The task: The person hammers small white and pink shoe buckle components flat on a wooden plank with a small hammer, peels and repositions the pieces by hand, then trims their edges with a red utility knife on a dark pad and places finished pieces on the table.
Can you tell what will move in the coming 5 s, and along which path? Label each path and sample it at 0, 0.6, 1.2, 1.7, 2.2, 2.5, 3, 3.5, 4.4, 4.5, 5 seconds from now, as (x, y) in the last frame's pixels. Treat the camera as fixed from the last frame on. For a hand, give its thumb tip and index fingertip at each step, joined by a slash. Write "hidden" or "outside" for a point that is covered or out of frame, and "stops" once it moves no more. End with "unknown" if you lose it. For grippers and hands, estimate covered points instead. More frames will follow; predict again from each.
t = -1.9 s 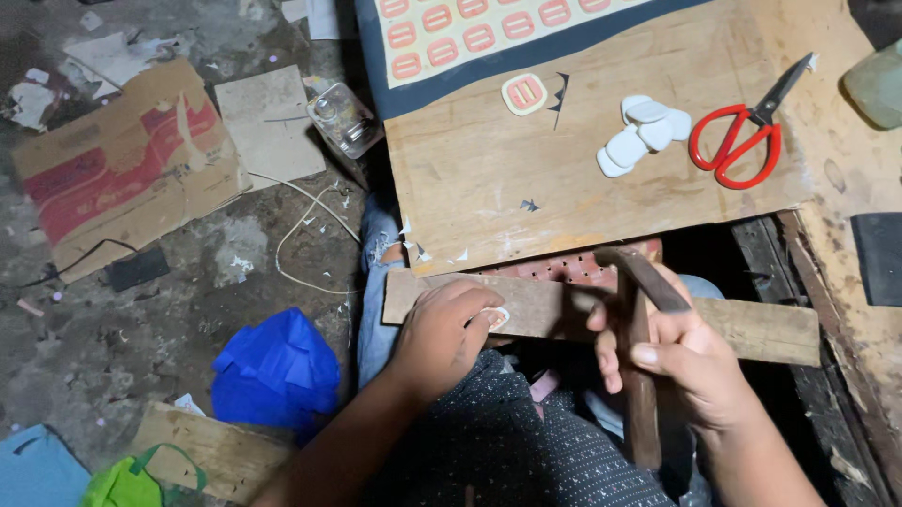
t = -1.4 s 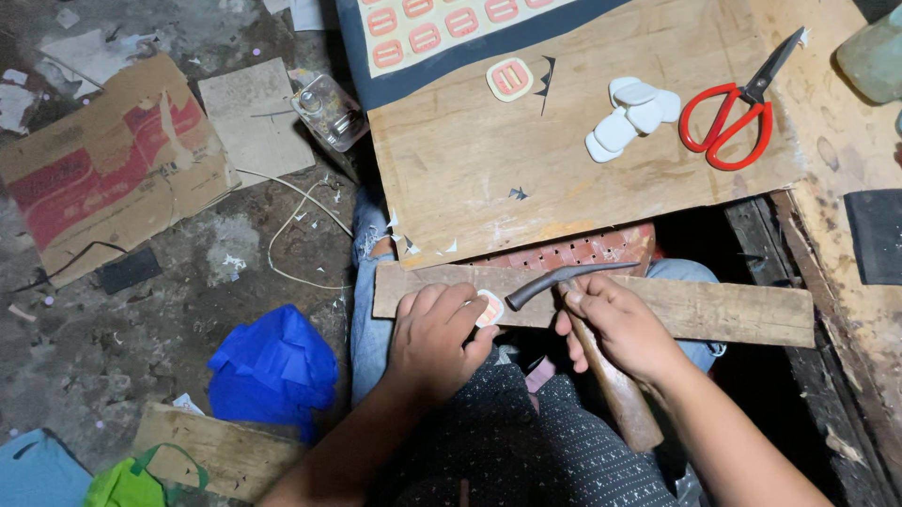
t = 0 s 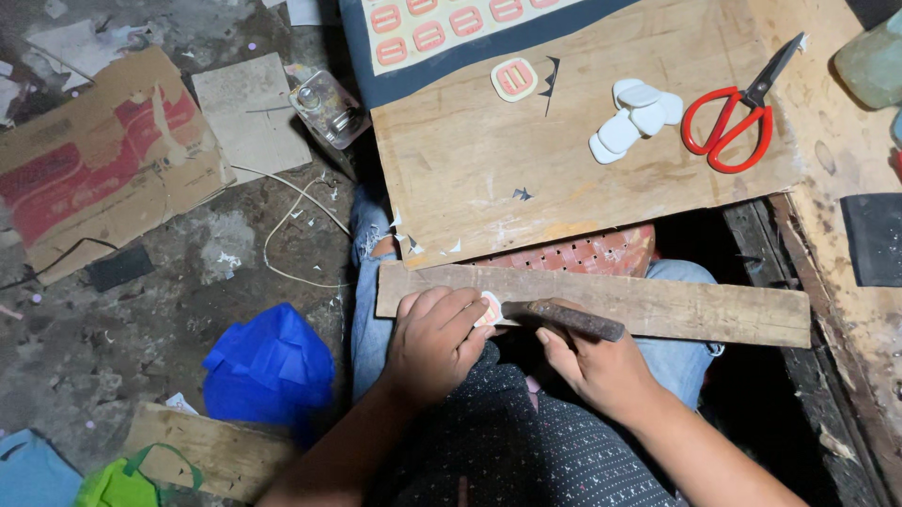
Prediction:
small hammer with wooden handle: (567, 331) (544, 314) (557, 315) (555, 319) (584, 306) (560, 302) (600, 308) (586, 310) (589, 312) (589, 313) (604, 327)
white and pink buckle piece: (488, 308) (485, 308) (489, 305) (488, 306) (496, 308) (500, 307) (504, 305) (504, 306) (513, 302) stops
left hand: (487, 334)/(487, 303) (487, 333)/(485, 310) (498, 332)/(488, 307) (500, 332)/(490, 310) (494, 334)/(491, 314) (506, 337)/(496, 316) (504, 332)/(502, 313) (515, 331)/(502, 314) (516, 331)/(500, 292) (510, 321)/(505, 292) (522, 321)/(511, 294)
right hand: (543, 339)/(541, 314) (525, 334)/(524, 317) (545, 339)/(542, 291) (545, 336)/(545, 292) (588, 344)/(588, 297) (562, 340)/(558, 299) (586, 344)/(588, 316) (576, 345)/(576, 311) (582, 345)/(586, 303) (588, 347)/(593, 301) (578, 352)/(582, 327)

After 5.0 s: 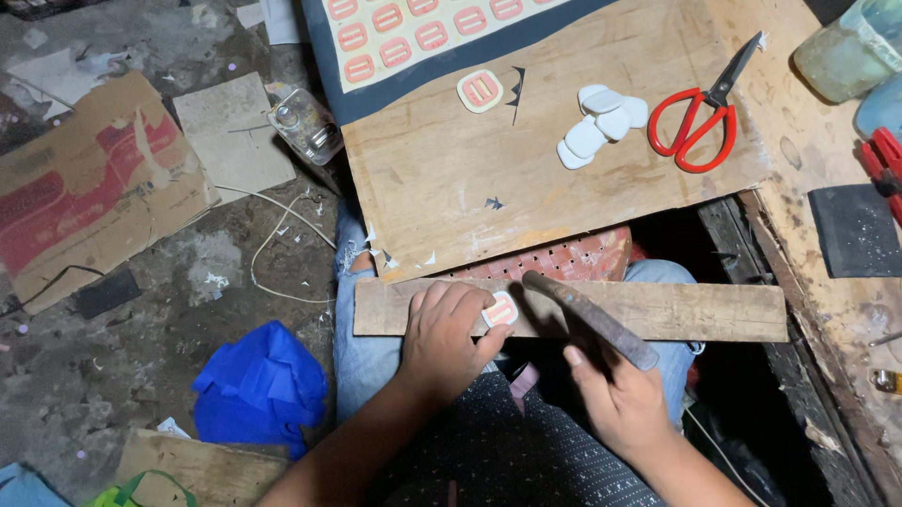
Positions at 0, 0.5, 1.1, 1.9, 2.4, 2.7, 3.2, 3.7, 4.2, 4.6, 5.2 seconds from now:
small hammer with wooden handle: (588, 330) (580, 342) (612, 342) (621, 333) (599, 331) (623, 334) (602, 332) (620, 330) (595, 327) (561, 272) (569, 278)
white and pink buckle piece: (499, 310) (499, 308) (483, 298) (481, 299) (480, 305) (482, 302) (478, 295) (481, 296) (485, 291) (475, 267) (518, 299)
left hand: (504, 329)/(492, 303) (513, 336)/(496, 304) (492, 299)/(498, 291) (489, 303)/(479, 287) (489, 309)/(485, 289) (485, 303)/(468, 276) (481, 291)/(472, 264) (480, 296)/(464, 269) (481, 282)/(477, 271) (460, 277)/(457, 256) (499, 302)/(509, 288)
right hand: (563, 357)/(566, 331) (563, 374)/(562, 334) (613, 316)/(590, 292) (622, 311)/(596, 278) (600, 332)/(582, 292) (623, 319)/(601, 278) (601, 333)/(583, 294) (619, 307)/(595, 279) (595, 318)/(583, 281) (554, 299)/(565, 248) (519, 308)/(518, 277)

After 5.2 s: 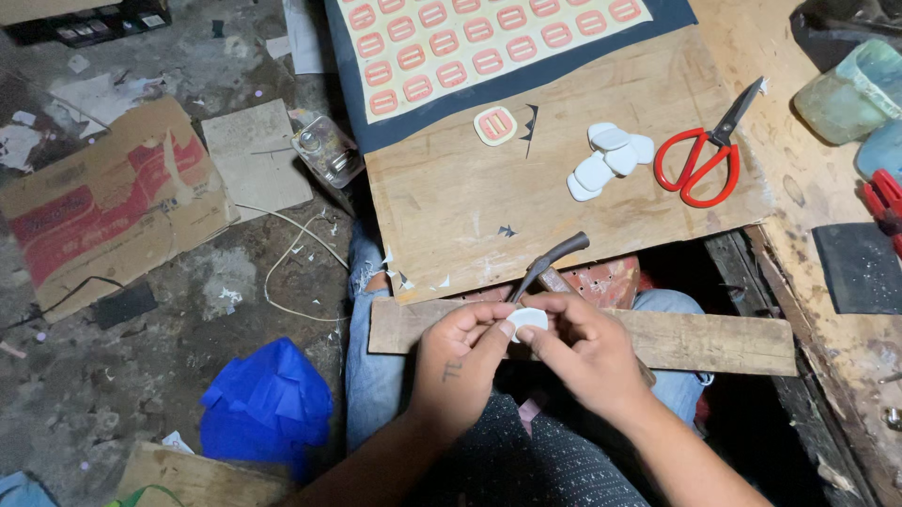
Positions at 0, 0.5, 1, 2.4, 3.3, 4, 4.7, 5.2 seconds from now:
white and pink buckle piece: (527, 324) (521, 337) (620, 164) (626, 178) stops
white and pink buckle piece: (495, 125) (495, 125) (495, 125) (440, 265) (478, 335) (474, 346) (481, 346) (476, 338)
left hand: (508, 326)/(518, 312) (509, 333)/(517, 321) (469, 326)/(473, 308) (439, 287)/(447, 259) (479, 330)/(488, 321) (486, 339)/(484, 328) (486, 344)/(486, 333) (485, 342)/(472, 316)
right hand: (527, 333)/(527, 302) (526, 324)/(518, 315) (645, 143)/(657, 119) (452, 273)/(451, 249) (508, 308)/(497, 310) (504, 320)/(497, 313) (511, 318)/(506, 326) (515, 306)/(499, 312)

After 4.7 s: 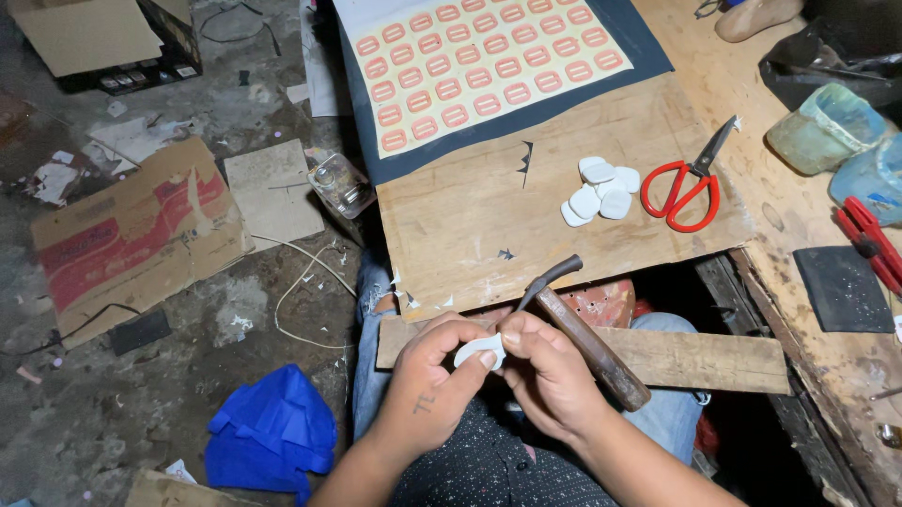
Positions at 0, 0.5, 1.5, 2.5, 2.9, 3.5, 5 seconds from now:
white and pink buckle piece: (479, 353) (476, 348) (472, 359) (476, 356) (472, 354) (468, 358) (427, 354)
left hand: (486, 359)/(486, 348) (486, 357)/(473, 332) (484, 365)/(480, 351) (481, 364)/(482, 350) (480, 361)/(483, 348) (478, 367)/(481, 352) (420, 354)/(420, 330)

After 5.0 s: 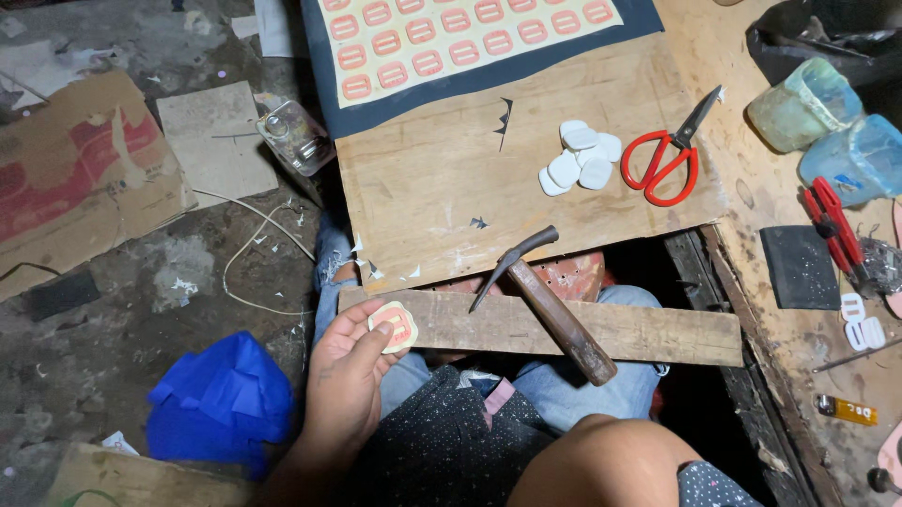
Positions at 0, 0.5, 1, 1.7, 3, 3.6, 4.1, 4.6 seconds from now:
small hammer with wooden handle: (548, 306) (548, 306) (548, 306) (574, 290) (366, 231) (368, 224) (372, 223) (365, 259)
white and pink buckle piece: (392, 327) (392, 325) (378, 317) (365, 305) (372, 305) stops
left hand: (385, 326)/(385, 301) (384, 327)/(384, 302) (371, 316)/(369, 299) (359, 303)/(363, 287) (359, 299)/(356, 291) stops

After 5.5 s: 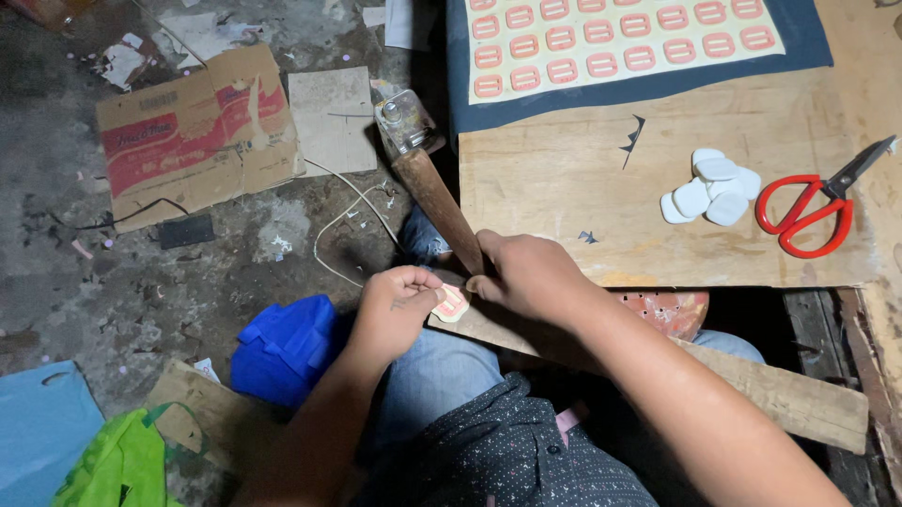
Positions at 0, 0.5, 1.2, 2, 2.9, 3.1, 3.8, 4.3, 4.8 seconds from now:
small hammer with wooden handle: (450, 223) (462, 227) (467, 225) (469, 238) (455, 224) (470, 241) (480, 240) (467, 241) (475, 240)
right hand: (475, 286)/(490, 256) (481, 292)/(494, 261) (474, 293)/(483, 257) (479, 298)/(490, 268) (473, 292)/(483, 263) (478, 302)/(485, 268) (483, 304)/(497, 274) stops

